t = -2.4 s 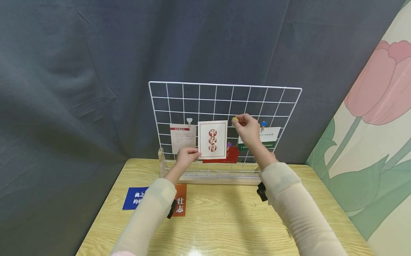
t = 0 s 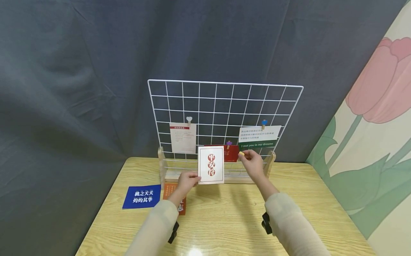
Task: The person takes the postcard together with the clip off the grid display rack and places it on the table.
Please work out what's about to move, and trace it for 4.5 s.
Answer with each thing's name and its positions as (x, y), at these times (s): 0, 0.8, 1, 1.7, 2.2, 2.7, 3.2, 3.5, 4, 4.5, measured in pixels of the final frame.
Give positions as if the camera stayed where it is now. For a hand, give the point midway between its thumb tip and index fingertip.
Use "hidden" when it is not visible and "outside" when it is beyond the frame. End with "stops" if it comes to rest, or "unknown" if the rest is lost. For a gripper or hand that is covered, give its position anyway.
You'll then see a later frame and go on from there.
white postcard with red characters: (211, 165) (210, 173) (210, 176) (207, 183) (207, 187) (206, 191) (205, 193) (206, 195) (204, 197) (203, 199)
yellow clip: (241, 154) (247, 169) (249, 172) (255, 185) (259, 192) (263, 198) (268, 205) (271, 207) (277, 213) (280, 216)
left hand: (205, 177) (205, 186) (204, 187) (203, 194) (202, 199) (201, 202) (201, 204) (200, 205) (199, 207) (198, 209)
right hand: (245, 155) (250, 170) (252, 173) (259, 186) (264, 192) (269, 198) (273, 205) (276, 208) (281, 214) (284, 218)

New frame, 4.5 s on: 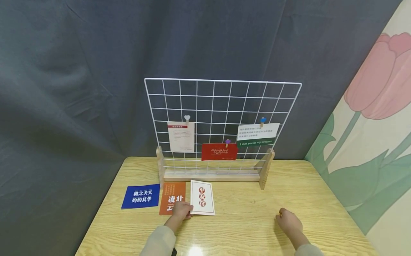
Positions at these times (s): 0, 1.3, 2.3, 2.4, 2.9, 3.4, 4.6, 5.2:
yellow clip: (279, 214) hidden hidden hidden (288, 225) stops
left hand: (197, 207) (193, 205) (192, 203) (191, 202) (189, 199) (189, 190) (200, 165) (211, 154)
right hand: (284, 216) (292, 225) (291, 218) (290, 216) (291, 207) (292, 191) (299, 152) (298, 138)

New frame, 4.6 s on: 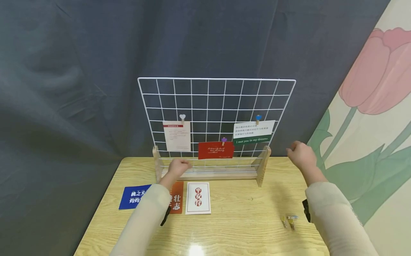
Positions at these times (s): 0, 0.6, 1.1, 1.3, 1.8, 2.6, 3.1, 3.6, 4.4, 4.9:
left hand: (197, 164) (208, 152) (218, 145) (220, 144) (229, 142) (235, 139) (237, 140) (238, 139) (243, 142) (244, 139)
right hand: (295, 149) (294, 135) (288, 125) (285, 121) (277, 115) (266, 117) (263, 116) stops

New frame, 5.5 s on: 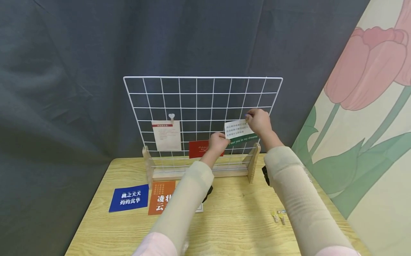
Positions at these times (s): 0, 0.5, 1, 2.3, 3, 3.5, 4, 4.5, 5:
white and green postcard: (243, 131) (243, 133) (244, 138) (237, 140) (230, 144) (229, 147) (227, 150) (224, 154) (220, 158)
blue clip: (247, 117) (246, 117) (246, 118) (248, 120) (246, 127) (248, 132) (247, 138) (247, 145) (247, 150)
left hand: (232, 140) (233, 138) (233, 138) (225, 142) (219, 146) (217, 149) (215, 152) (212, 157) (208, 160)
right hand: (251, 114) (251, 115) (251, 116) (253, 118) (252, 126) (252, 129) (252, 135) (252, 142) (252, 146)

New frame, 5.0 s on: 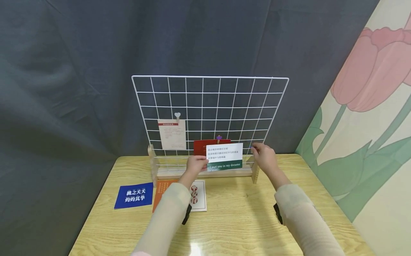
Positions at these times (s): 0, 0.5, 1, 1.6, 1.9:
white and green postcard: (224, 157) (222, 160) (218, 164) (216, 171) (214, 174)
blue clip: (252, 150) (252, 154) (252, 159) (251, 166) (251, 171)
left hand: (213, 160) (210, 163) (206, 167) (205, 175) (203, 178)
right hand: (257, 146) (257, 151) (257, 157) (256, 165) (255, 170)

